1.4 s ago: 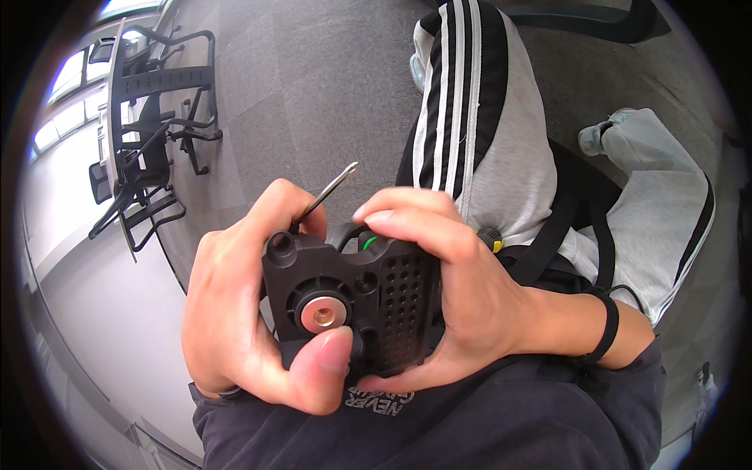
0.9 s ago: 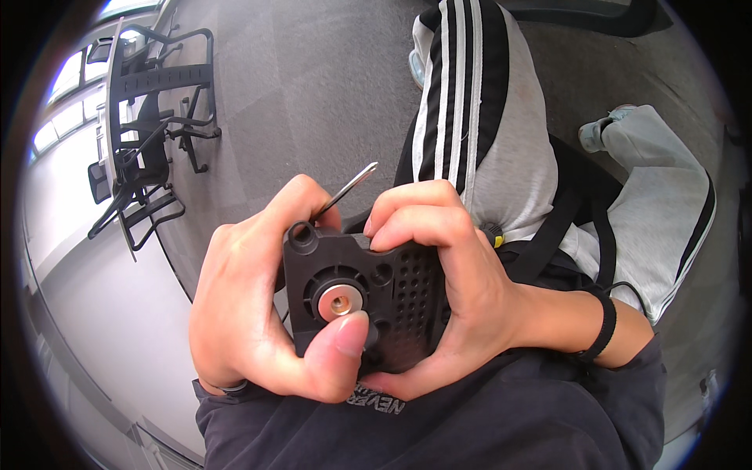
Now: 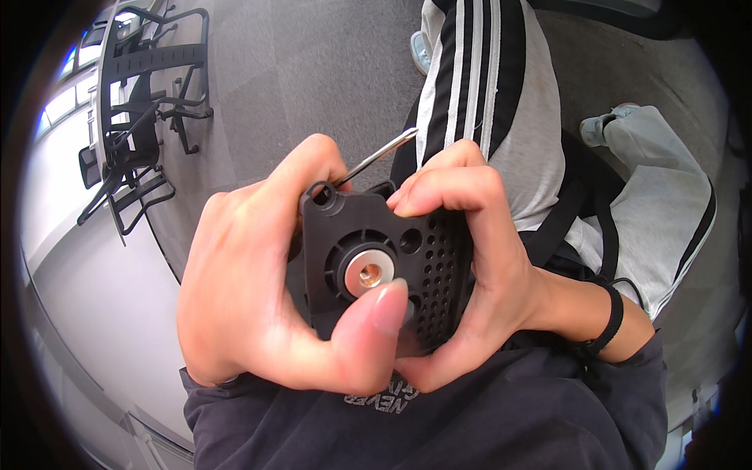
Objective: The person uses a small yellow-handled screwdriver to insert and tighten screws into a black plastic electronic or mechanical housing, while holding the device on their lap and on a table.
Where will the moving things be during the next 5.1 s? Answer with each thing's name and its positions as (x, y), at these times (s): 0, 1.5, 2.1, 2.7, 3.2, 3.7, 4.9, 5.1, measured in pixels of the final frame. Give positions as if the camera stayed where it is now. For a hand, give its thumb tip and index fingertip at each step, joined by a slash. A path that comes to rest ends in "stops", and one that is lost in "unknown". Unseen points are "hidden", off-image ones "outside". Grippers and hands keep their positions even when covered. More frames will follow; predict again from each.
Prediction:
black plastic connector housing with green seal: (385, 270) (350, 296) (348, 299) (351, 297) (381, 268) (413, 268) (412, 263) (430, 256)
small yellow-handled screwdriver: (338, 183) (290, 195) (282, 200) (294, 197) (340, 170) (379, 180) hidden hidden
left hand: (433, 306)/(312, 229) (385, 353)/(261, 228) (365, 369)/(253, 226) (342, 341)/(282, 220) (410, 296)/(306, 213) (442, 295)/(348, 224) (385, 251)/(409, 200) (396, 260)/(415, 204)
right hand: (396, 349)/(409, 206) (361, 370)/(377, 215) (365, 378)/(381, 221) (365, 390)/(379, 217) (378, 345)/(406, 201) (404, 341)/(437, 209) (415, 344)/(479, 182) (431, 338)/(506, 173)

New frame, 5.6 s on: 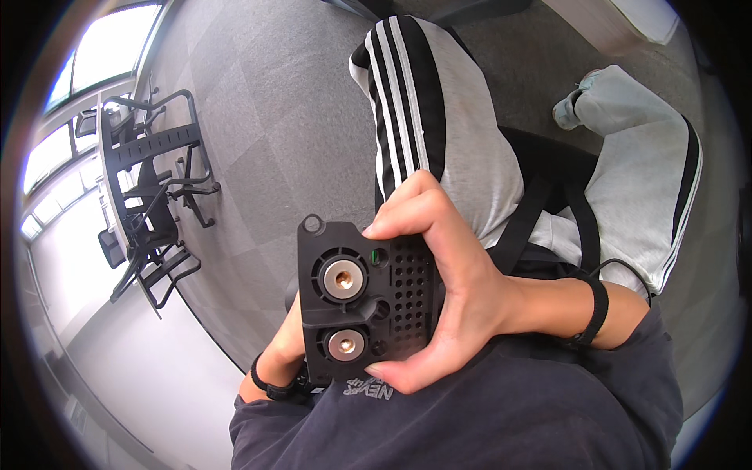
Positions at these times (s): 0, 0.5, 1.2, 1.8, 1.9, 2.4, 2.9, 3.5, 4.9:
black plastic connector housing with green seal: (369, 300) (366, 296) (367, 291) (372, 274) (371, 274) (375, 272) (369, 279) (362, 299) (373, 269)
right hand: (378, 355)/(373, 228) (379, 355)/(372, 234) (384, 352)/(372, 225) (386, 341)/(383, 200) (384, 342)/(380, 199) (388, 344)/(385, 197) (384, 346)/(377, 202) (381, 356)/(368, 222) (391, 344)/(387, 190)

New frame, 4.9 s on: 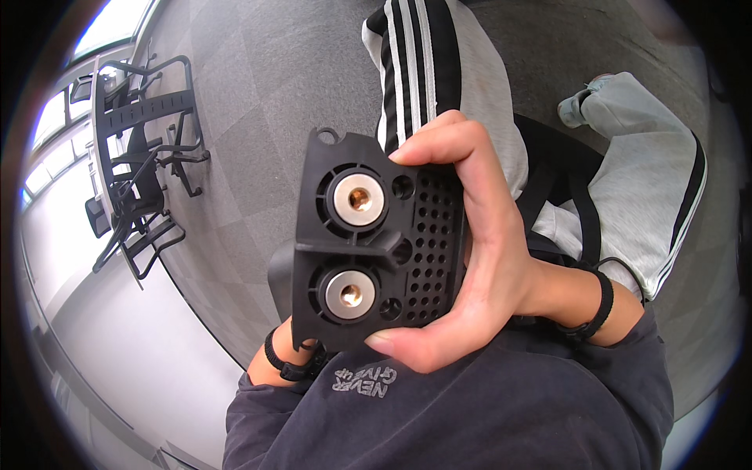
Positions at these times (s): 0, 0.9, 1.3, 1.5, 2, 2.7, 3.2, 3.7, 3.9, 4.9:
black plastic connector housing with green seal: (378, 241) (369, 254) (368, 259) (366, 261) (369, 255) (373, 258) (386, 227) (376, 189) (294, 159) (291, 142)
small yellow-handled screwdriver: hidden hidden hidden hidden hidden hidden (245, 219) (278, 171) (264, 168) (220, 159)
screwdriver with black and yellow handle: hidden hidden hidden hidden hidden hidden hidden (463, 220) (463, 220) (473, 206)
right hand: (390, 329)/(403, 150) (381, 333)/(386, 168) (384, 341)/(382, 174) (379, 339)/(382, 182) (379, 338)/(388, 183) (380, 340)/(393, 169) (379, 319)/(424, 144) (396, 290)/(460, 90) (477, 162)/(431, 137) (489, 122)/(509, 218)

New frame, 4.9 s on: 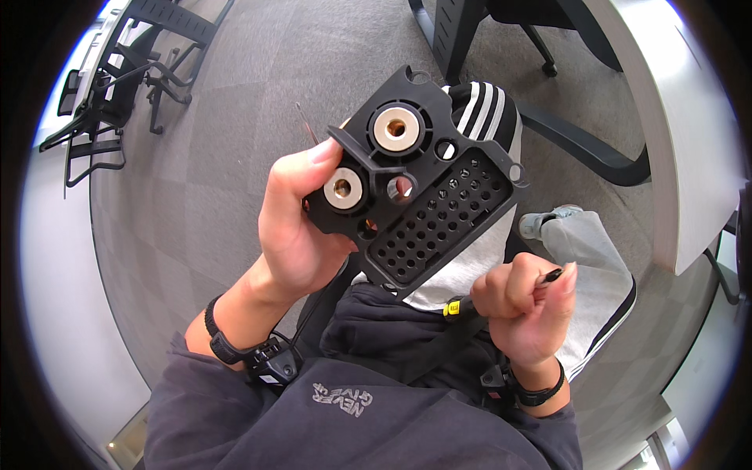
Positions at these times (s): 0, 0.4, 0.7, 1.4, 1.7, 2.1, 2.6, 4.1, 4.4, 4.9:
black plastic connector housing with green seal: (411, 188) (410, 183) (427, 202) (427, 213) (433, 229) (452, 240) (458, 247) (446, 231) (455, 239) (435, 226)
small yellow-handled screwdriver: (317, 146) (329, 186) (339, 195) (345, 243) (338, 180) (350, 227) (358, 229) (353, 234) (352, 237) (337, 168)
screwdriver with black and yellow handle: (493, 296) (501, 290) (494, 279) (541, 275) hidden hidden hidden hidden hidden hidden
left hand: (307, 143)/(394, 133) (313, 132)/(404, 151) (316, 152)/(410, 152) (330, 141)/(404, 180) (323, 159)/(439, 156) (330, 263)/(431, 150) (352, 262)/(431, 148) (380, 237)/(420, 150) (350, 233)/(426, 159) (332, 226)/(402, 156)
right hand: (568, 268)/(524, 314) (595, 251)/(544, 297) (527, 260)/(497, 174) (492, 285)/(487, 195) (521, 290)/(492, 189) (521, 328)/(477, 211) (530, 332)/(485, 218) unknown

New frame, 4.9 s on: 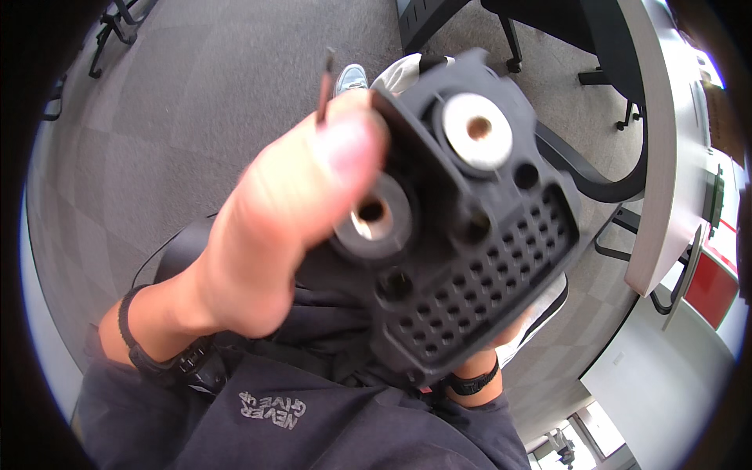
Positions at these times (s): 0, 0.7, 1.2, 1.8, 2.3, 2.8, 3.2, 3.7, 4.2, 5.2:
black plastic connector housing with green seal: (452, 223) (359, 146) (367, 148) (434, 234) (444, 245) (453, 260) (440, 270) (433, 278) (440, 289) (446, 299)
small yellow-handled screwdriver: (322, 117) (308, 265) (314, 291) (324, 320) (336, 325) (349, 337) (332, 352) (334, 369) (342, 380) (356, 398)
screwdriver with black and yellow handle: hidden (444, 317) (506, 293) (546, 296) (552, 298) (557, 296) (559, 309) (549, 315) (549, 322) (553, 326)
left hand: (346, 220)/(392, 119) (236, 61)/(341, 75) (348, 92)/(438, 166) (367, 170)/(463, 266) (372, 182)/(458, 306) (370, 195)/(441, 319) (358, 212)/(427, 312) (355, 240)/(413, 295) (382, 282)/(417, 301) (391, 306)/(422, 295)
right hand: (502, 240)/(441, 191) (439, 320)/(406, 332) (592, 277)/(508, 226) (490, 331)/(533, 158) (497, 333)/(533, 176) (507, 335)/(532, 190) (506, 344)/(529, 203) (498, 358)/(518, 219) (510, 372)/(518, 236) (511, 361)/(528, 251)

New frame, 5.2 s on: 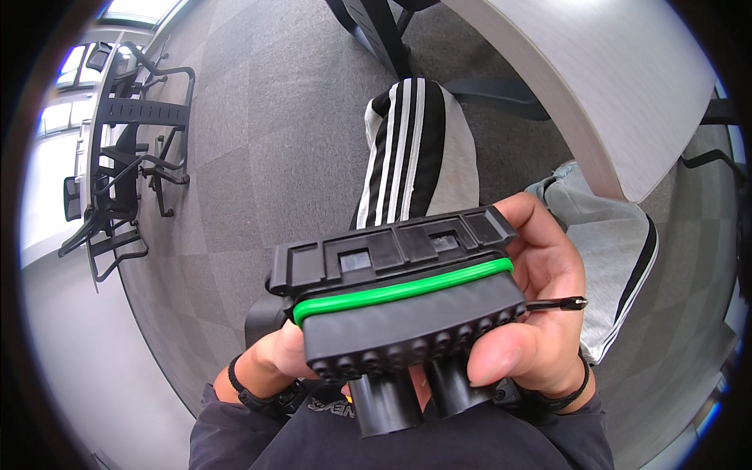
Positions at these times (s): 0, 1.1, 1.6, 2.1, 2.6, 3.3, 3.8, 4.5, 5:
black plastic connector housing with green seal: (397, 305) (582, 321) (362, 294) (345, 252) (372, 249) (366, 267) (307, 238) (274, 277) (270, 314)
small yellow-handled screwdriver: (349, 399) outside outside outside hidden hidden hidden hidden hidden
screwdriver with black and yellow handle: (529, 305) (641, 341) (454, 312) (449, 282) (466, 302) (488, 313) (443, 294) (348, 308) (428, 313)
left hand: (369, 322)/(420, 307) (686, 239)/(628, 10) (370, 349)/(336, 270) (358, 288)/(316, 246) (374, 290)/(388, 291) (309, 342)/(364, 210) (268, 290)/(300, 195) (244, 334)/(236, 207) (148, 392)/(259, 234)
right hand: (434, 358)/(475, 228) (621, 358)/(624, 257) (511, 315)/(471, 225) (463, 254)/(446, 282) (411, 277)/(413, 244) (429, 294)/(441, 226) (430, 282)/(422, 289) (318, 346)/(369, 326) (323, 367)/(365, 349)

